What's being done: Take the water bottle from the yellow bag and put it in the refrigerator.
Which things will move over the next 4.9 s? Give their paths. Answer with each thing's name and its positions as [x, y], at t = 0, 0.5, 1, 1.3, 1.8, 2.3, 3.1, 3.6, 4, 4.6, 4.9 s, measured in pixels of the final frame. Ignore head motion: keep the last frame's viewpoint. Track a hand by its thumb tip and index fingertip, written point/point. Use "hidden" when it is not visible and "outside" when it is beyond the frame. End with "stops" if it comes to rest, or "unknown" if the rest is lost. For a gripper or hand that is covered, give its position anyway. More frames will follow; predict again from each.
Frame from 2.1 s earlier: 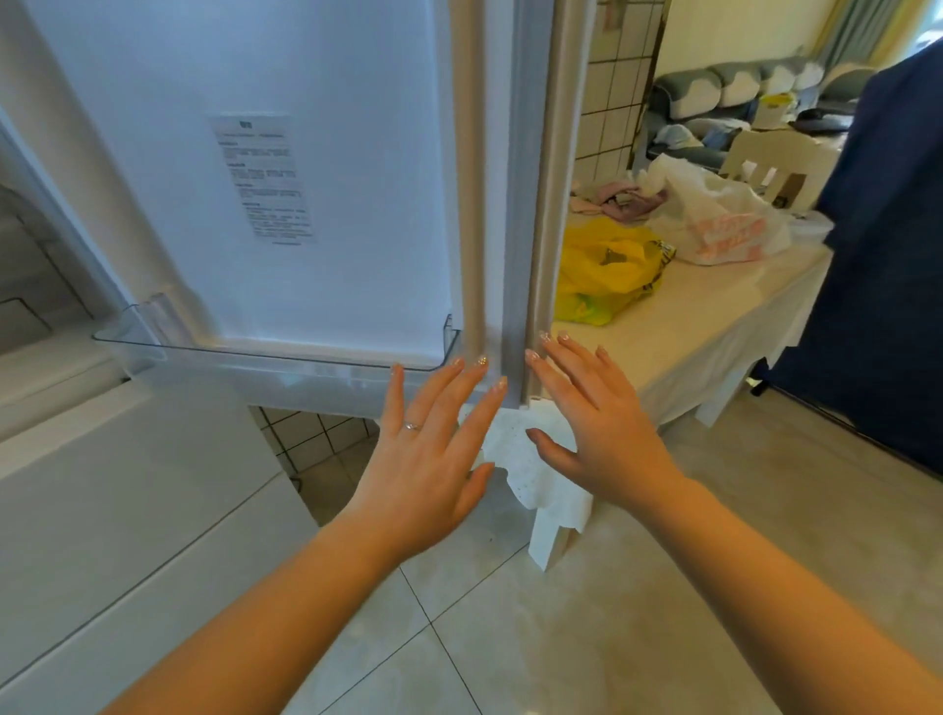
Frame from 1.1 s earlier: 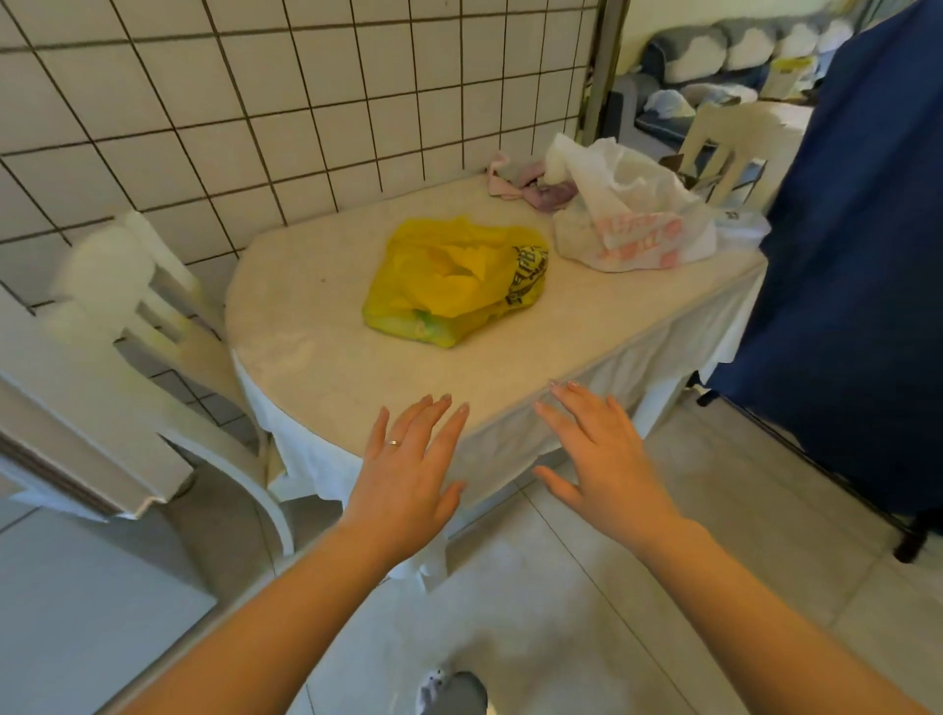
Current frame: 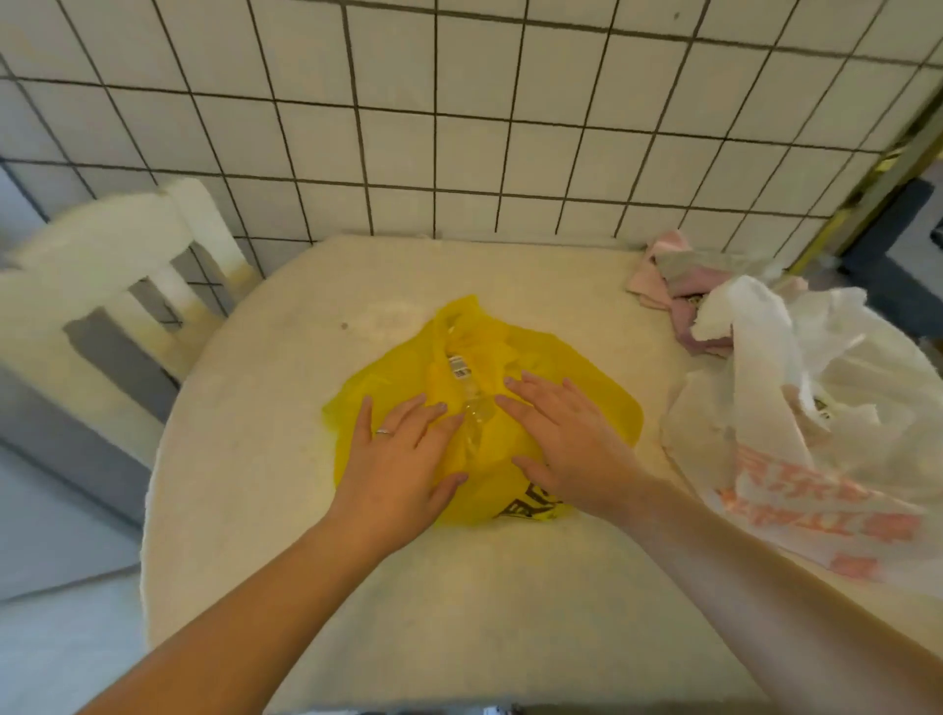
yellow plastic bag: [479, 410] [488, 408] [511, 410] [512, 419] [525, 411] [504, 414] [522, 400] [514, 411] stops
clear water bottle with white label and white cap: hidden hidden [546, 367] [546, 367] [546, 367] [546, 367] [546, 367] [546, 367] [538, 366] [552, 335] [550, 329]
water bottle with purple cap and colorful label: hidden hidden [542, 440] [542, 440] [542, 440] [542, 440] [542, 440] [542, 440] [542, 439] [558, 402] [557, 397]
left hand: [462, 477]/[451, 429] [480, 516]/[468, 451] [557, 513]/[558, 507] [541, 554]/[560, 535] [563, 412]/[570, 394] [518, 358]/[516, 333] [569, 356]/[567, 343] [520, 389]/[504, 367] [512, 398]/[499, 393] [547, 339]/[533, 313] [558, 343]/[534, 312]
right hand: [514, 468]/[501, 399] [528, 439]/[491, 412] [620, 472]/[605, 468] [636, 506]/[626, 493] [593, 428]/[578, 407] [604, 385]/[577, 358] [617, 362]/[596, 355] [570, 418]/[540, 407] [562, 483]/[529, 432] [562, 410]/[563, 367] [555, 407]/[563, 358]

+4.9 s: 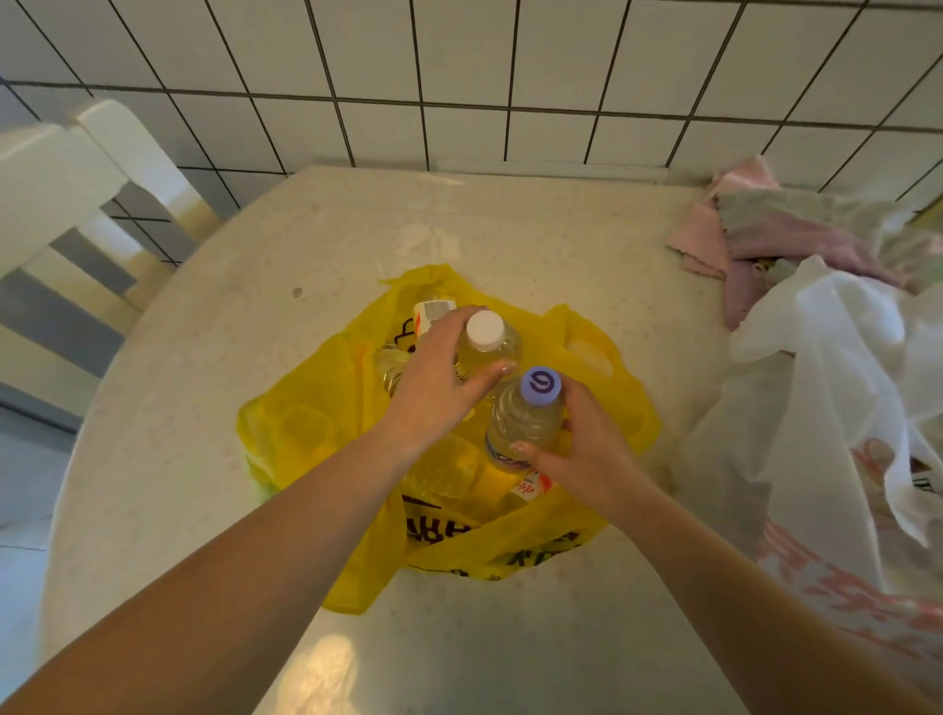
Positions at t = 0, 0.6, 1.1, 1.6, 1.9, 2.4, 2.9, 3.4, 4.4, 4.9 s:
clear water bottle with white label and white cap: [488, 358] [454, 312] hidden hidden hidden hidden hidden hidden outside outside
water bottle with purple cap and colorful label: [523, 422] [543, 371] [216, 492] hidden hidden hidden hidden hidden outside outside
left hand: [516, 363]/[491, 311] [485, 289]/[434, 217] outside unknown
right hand: [509, 445]/[533, 372] [521, 392]/[555, 306] [193, 544]/[170, 387] unknown

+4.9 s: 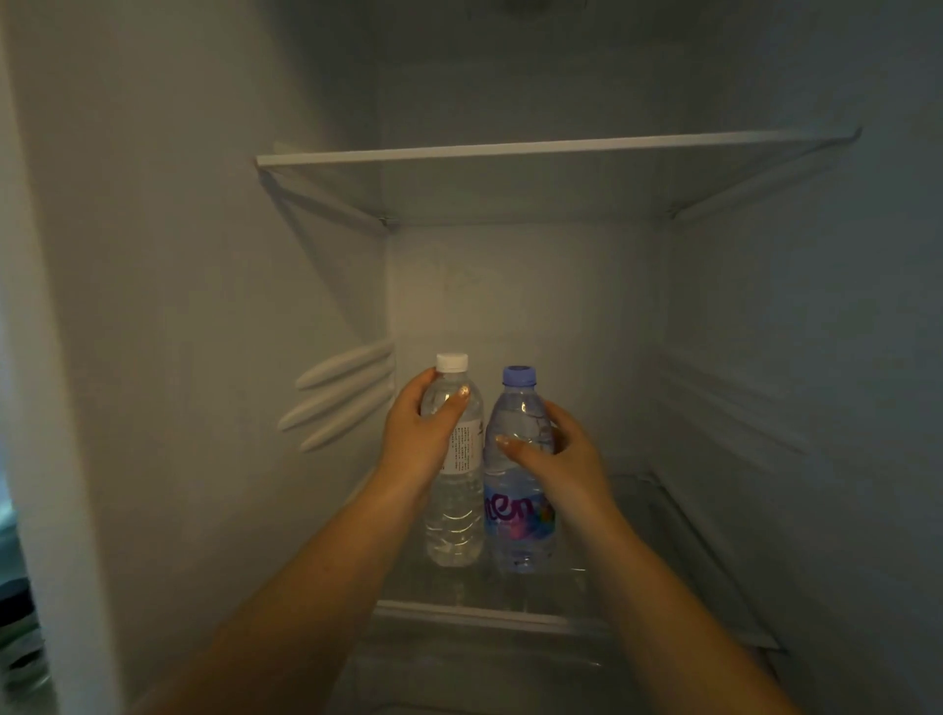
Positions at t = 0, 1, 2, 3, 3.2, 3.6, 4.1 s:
clear water bottle with white label and white cap: [454, 463] [437, 432] [413, 394] [383, 420] [383, 420] hidden hidden
water bottle with purple cap and colorful label: [519, 472] [501, 456] [460, 412] [434, 425] [434, 425] [434, 425] hidden
left hand: [467, 388]/[450, 366] [488, 473]/[440, 422] [448, 414]/[410, 391] [468, 564]/[463, 483] outside/[501, 622] unknown
right hand: [500, 430]/[527, 396] [483, 483]/[511, 425] [456, 430]/[466, 418] [554, 553]/[566, 462] outside/[611, 618] unknown

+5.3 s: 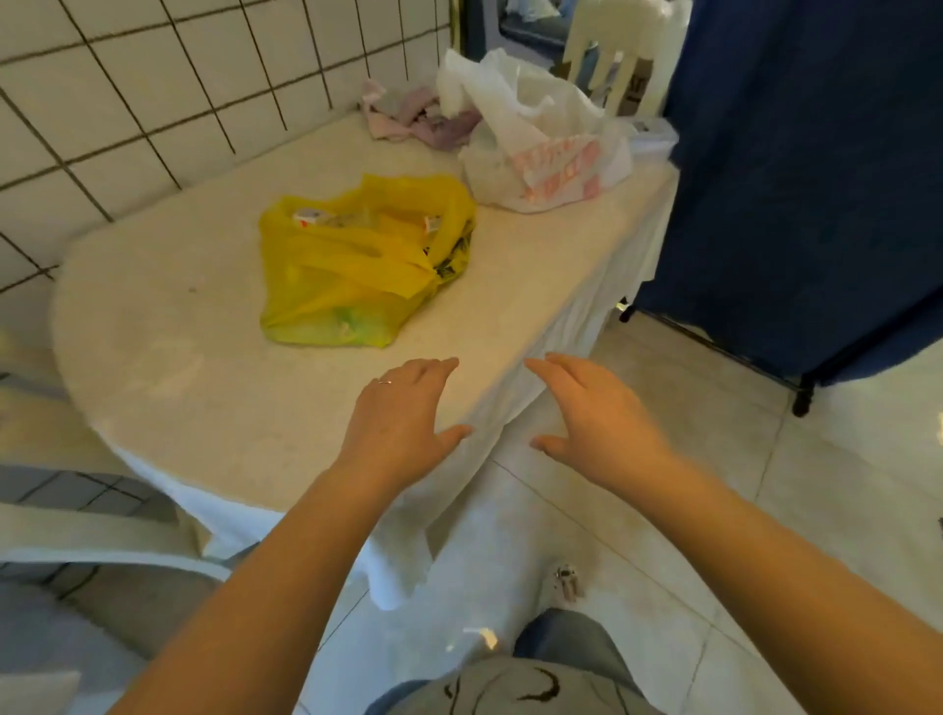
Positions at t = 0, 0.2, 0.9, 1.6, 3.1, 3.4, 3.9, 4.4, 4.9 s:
yellow plastic bag: [365, 258] [365, 258] [365, 258] [381, 234] [382, 247] stops
clear water bottle with red and white label: hidden hidden [370, 185] [350, 222] [348, 174] [311, 172] [294, 196] [297, 203] [304, 199]
clear water bottle with red and white label: [317, 220] [317, 220] [317, 220] [317, 220] [317, 220] [317, 220] [317, 220] [332, 235] [342, 232]
left hand: [476, 418]/[458, 346] [465, 323]/[436, 271] [382, 207]/[342, 189] [362, 223]/[328, 224] [334, 152]/[338, 174] [314, 148]/[289, 170] [318, 185]/[270, 189] [321, 196]/[271, 193] [326, 190]/[275, 190]
right hand: [526, 434]/[527, 348] [524, 324]/[513, 259] [425, 194]/[394, 153] [347, 226]/[319, 211] [381, 190]/[372, 166] [360, 174]/[344, 157] [356, 239]/[325, 232] [320, 243]/[296, 207] [329, 239]/[310, 205]

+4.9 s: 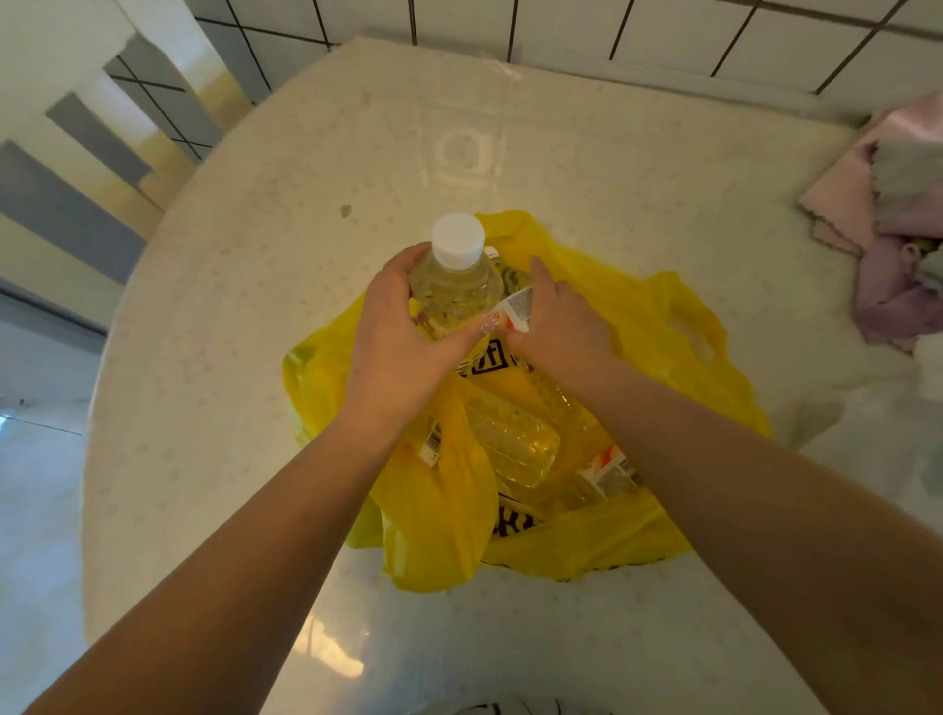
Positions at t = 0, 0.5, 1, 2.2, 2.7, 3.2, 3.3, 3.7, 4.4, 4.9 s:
clear water bottle with red and white label: [457, 295] [469, 292] [471, 287] hidden hidden hidden hidden hidden hidden outside
clear water bottle with red and white label: [526, 324] [584, 283] [594, 282] hidden hidden hidden hidden hidden hidden outside
left hand: [498, 315]/[436, 243] [491, 326]/[463, 226] [500, 313]/[466, 211] unknown
right hand: [497, 318]/[541, 249] [563, 322]/[603, 222] [559, 300]/[623, 216] unknown

